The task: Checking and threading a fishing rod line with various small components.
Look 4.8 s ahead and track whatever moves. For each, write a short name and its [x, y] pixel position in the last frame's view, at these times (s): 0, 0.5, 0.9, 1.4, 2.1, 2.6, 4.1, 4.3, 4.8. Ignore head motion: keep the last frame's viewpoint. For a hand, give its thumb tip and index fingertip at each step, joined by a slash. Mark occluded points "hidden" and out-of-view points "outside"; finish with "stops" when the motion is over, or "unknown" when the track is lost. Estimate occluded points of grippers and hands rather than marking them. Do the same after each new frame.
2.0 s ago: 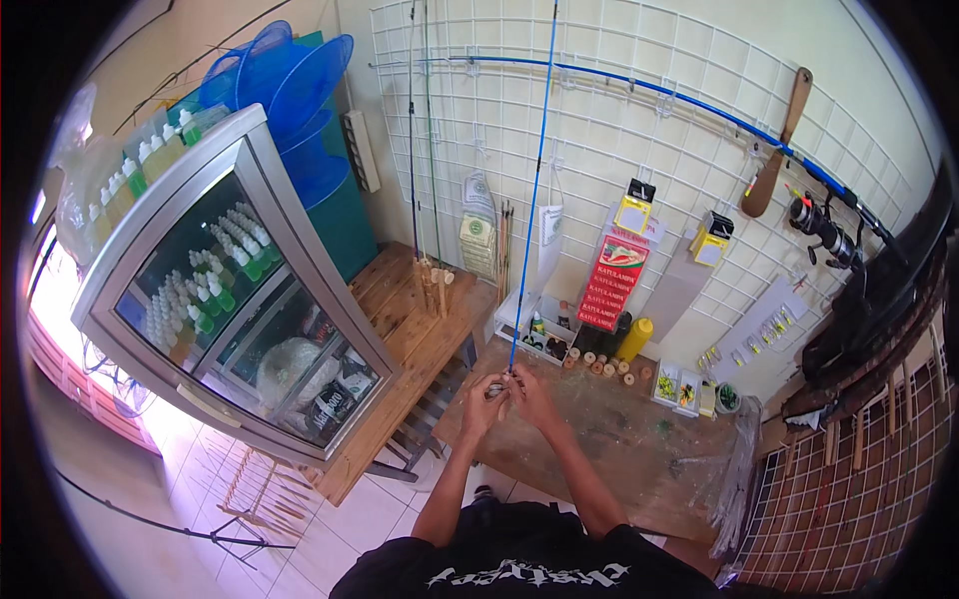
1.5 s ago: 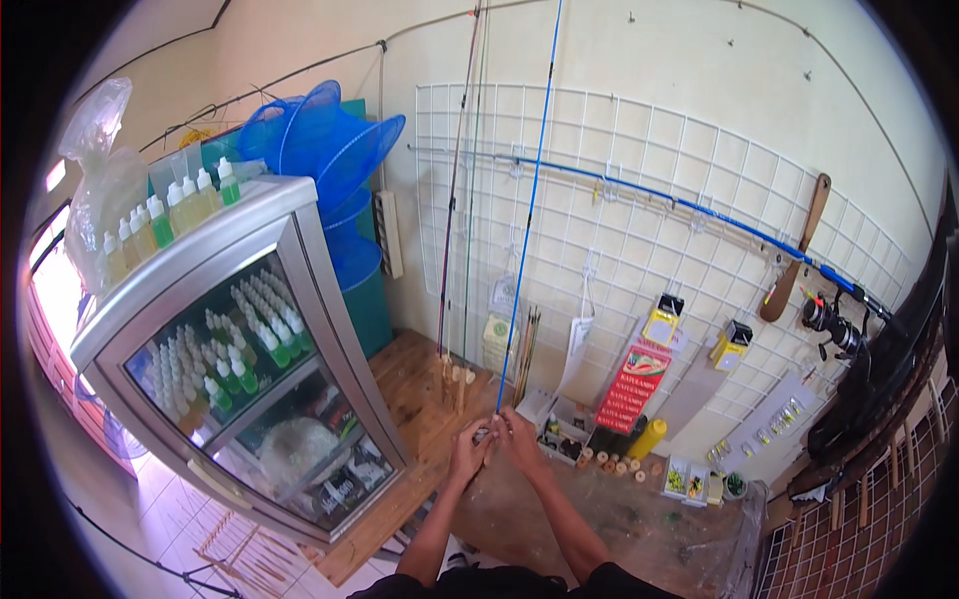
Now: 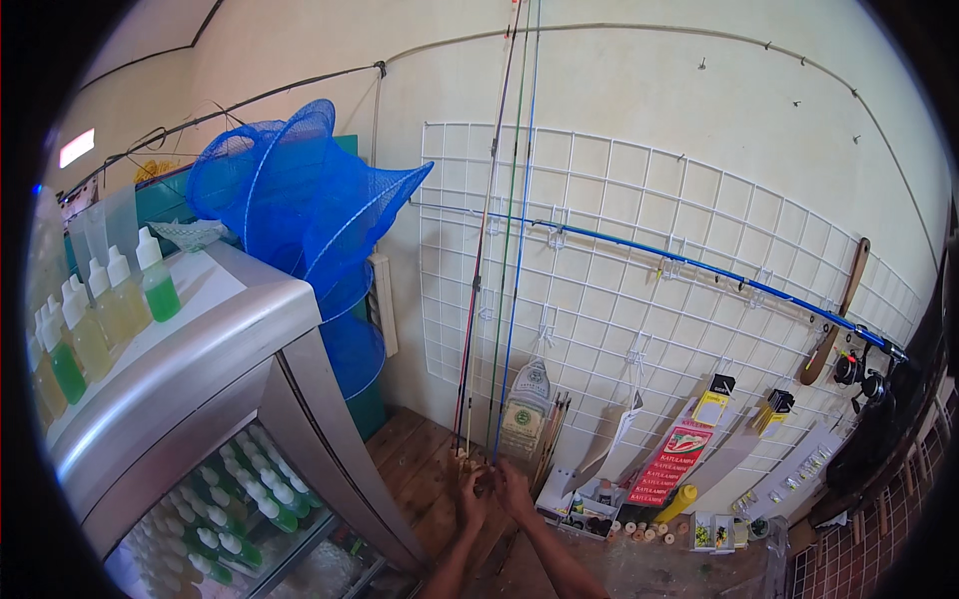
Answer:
blue fishing rod with wooden handle: [521, 240] [512, 265] [507, 301] [507, 335] stops
left hand: [490, 483]/[488, 470] [492, 481]/[484, 473] [493, 486]/[480, 476] [536, 538]/[534, 532] [549, 439]/[544, 425] [538, 437]/[538, 431] [520, 473]/[518, 472] [522, 475]/[523, 473] [529, 469]/[529, 465]
right hand: [494, 471]/[496, 467] [493, 474]/[497, 467] [505, 497]/[513, 483] [547, 559]/[556, 545] [590, 554]/[598, 541] [595, 553]/[604, 541] [588, 577]/[592, 567] stops

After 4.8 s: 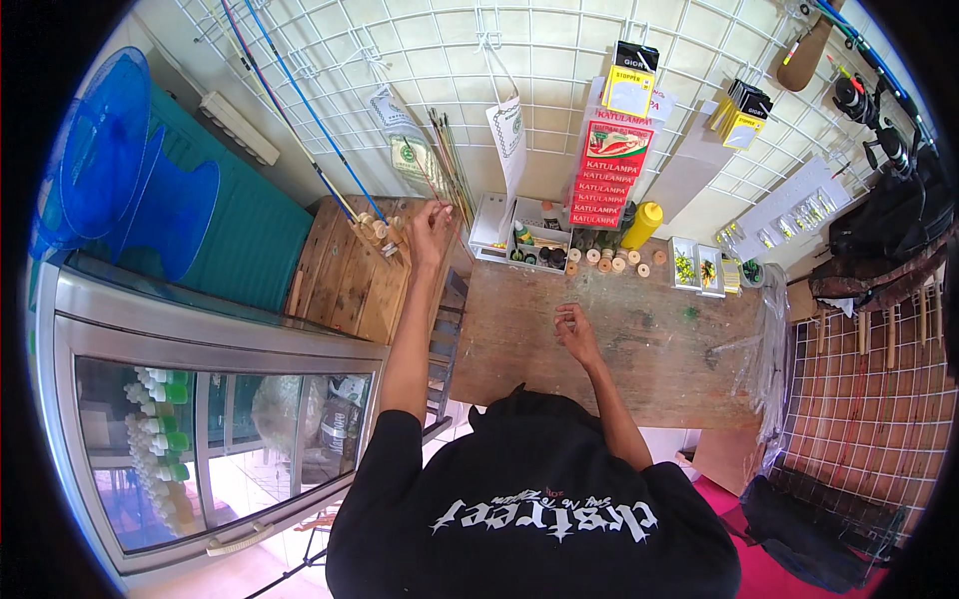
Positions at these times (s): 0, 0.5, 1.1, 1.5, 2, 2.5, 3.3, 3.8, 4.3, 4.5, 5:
red fishing rod with wooden handle: [436, 184] [431, 162] [449, 171] [444, 190] [462, 184] [465, 186] [493, 169] [513, 141] [526, 88] [557, 81] [669, 105]
left hand: [448, 210]/[449, 205] [438, 182]/[435, 174] [450, 188]/[444, 181] [447, 211]/[442, 193] [458, 254]/[455, 236] [461, 273]/[463, 257] [472, 273]/[472, 269] [476, 297]/[474, 289] [467, 322]/[464, 314] [469, 329]/[466, 322] [565, 318]/[561, 309]
right hand: [557, 321]/[559, 308] [545, 316]/[547, 302] [469, 260]/[469, 239] [456, 252]/[452, 246] [458, 242]/[457, 239] [454, 243]/[456, 243] [472, 178]/[470, 172] [497, 119]/[488, 108] [527, 52]/[501, 38] outside [703, 89]/[692, 49]

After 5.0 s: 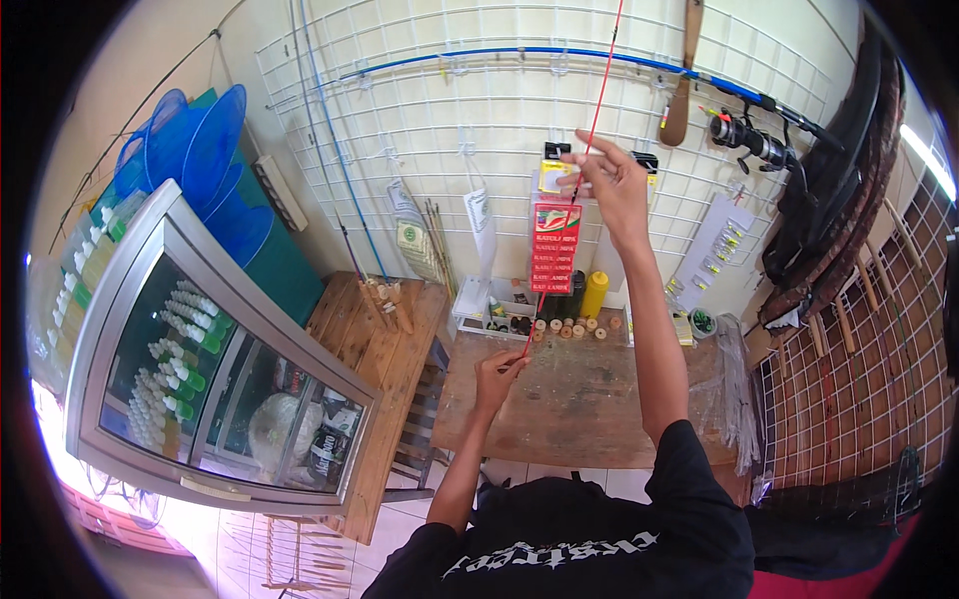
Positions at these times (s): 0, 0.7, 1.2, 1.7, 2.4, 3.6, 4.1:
red fishing rod with wooden handle: [578, 180] [601, 240] [607, 240] [594, 236] [600, 230] [596, 222] [593, 231]
left hand: [527, 361]/[524, 356] [570, 353]/[567, 350] [574, 353]/[570, 351] [565, 361]/[563, 357] [574, 351]/[573, 348] [576, 350]/[571, 335] [559, 363]/[560, 362]
right hand: [580, 158]/[577, 137] [604, 271]/[598, 256] [578, 383]/[580, 376] [559, 363]/[563, 346] [547, 369]/[557, 338] [567, 368]/[570, 359] [602, 407]/[607, 398]

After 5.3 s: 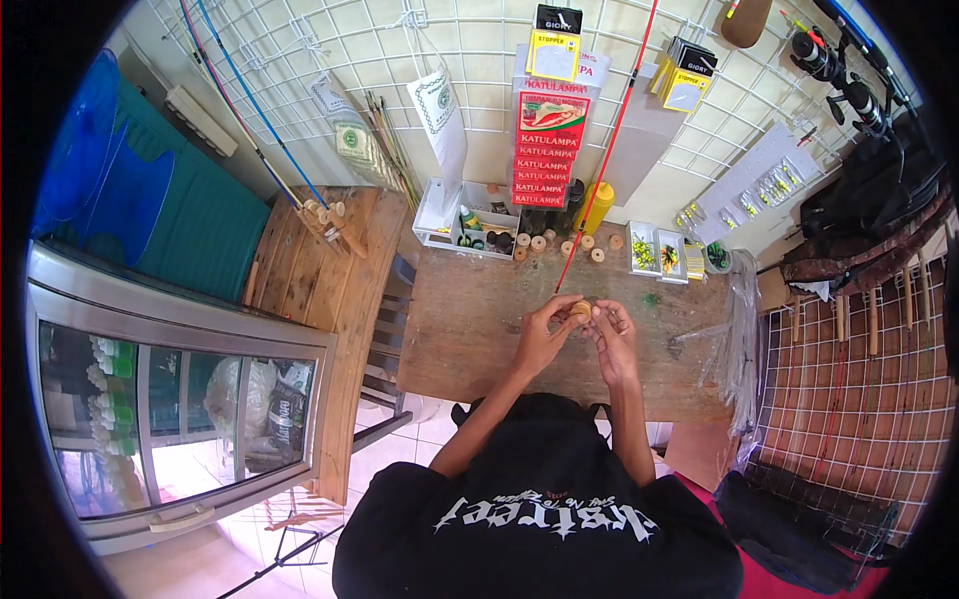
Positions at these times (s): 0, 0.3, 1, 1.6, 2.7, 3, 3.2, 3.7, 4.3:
small wooden spool of fishing line: [580, 311] [581, 312] [583, 316] [583, 319] [581, 330] [582, 333] [582, 334] [582, 331] [579, 324]
left hand: [580, 317]/[577, 298] [580, 320]/[579, 297] [581, 327]/[582, 301] [581, 331]/[583, 306] [585, 343]/[585, 319] [586, 347]/[587, 321] [584, 347]/[586, 321] [582, 342]/[585, 318] [583, 336]/[584, 312]
right hand: [595, 310]/[594, 305] [595, 314]/[597, 306] [601, 328]/[608, 319] [604, 329]/[622, 324] [599, 339]/[614, 338] [598, 347]/[613, 342] [596, 351]/[611, 344] [601, 347]/[613, 334] [604, 337]/[609, 327]

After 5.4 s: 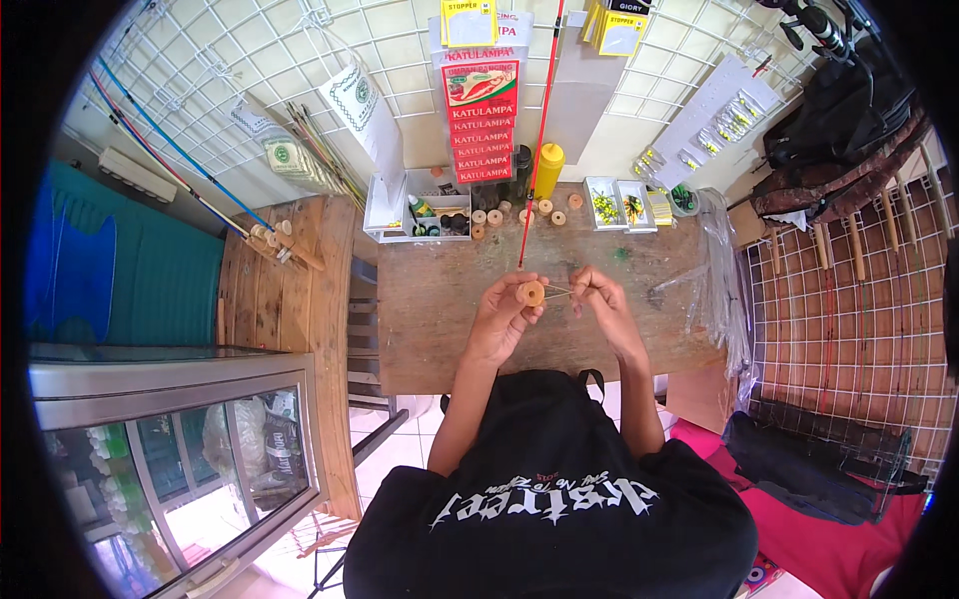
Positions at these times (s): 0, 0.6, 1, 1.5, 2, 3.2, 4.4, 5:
small wooden spool of fishing line: [530, 294] [530, 313] [504, 291] [522, 307] [532, 310] [530, 293] [385, 297] [490, 287]
small rubber band: [557, 291] [563, 304] [581, 289] [585, 291] hidden hidden [586, 292] [586, 292]
left hand: [530, 301]/[534, 280] [526, 302]/[541, 286] [492, 276]/[513, 273] [516, 305]/[518, 288] [537, 317]/[529, 290] [533, 309]/[529, 276] [391, 302]/[379, 286] [490, 298]/[481, 271]
right hand: [581, 290]/[577, 294] [581, 286]/[601, 298] [570, 298]/[585, 293] [577, 302]/[592, 287] [547, 309]/[544, 291] [562, 306]/[563, 299] [727, 258]/[724, 254] [577, 268]/[575, 260]

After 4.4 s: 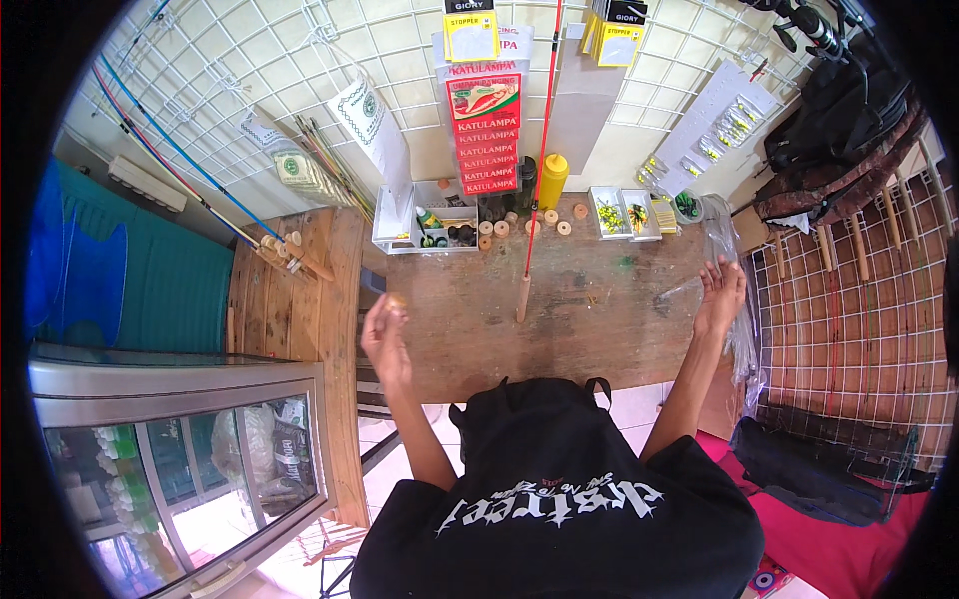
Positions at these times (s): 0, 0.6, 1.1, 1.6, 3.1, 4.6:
small wooden spool of fishing line: [394, 307] [497, 297] [520, 305] [490, 305] [425, 262] [508, 316]
left hand: [400, 311]/[387, 296] [498, 308]/[488, 281] [522, 321]/[515, 291] [493, 319]/[483, 290] [439, 267]/[417, 254] [503, 326]/[507, 302]
right hand: [732, 264]/[728, 260] [583, 277]/[581, 269] [537, 321]/[533, 304] [636, 260]/[620, 269] [668, 264]/[654, 267] [534, 308]/[528, 304]

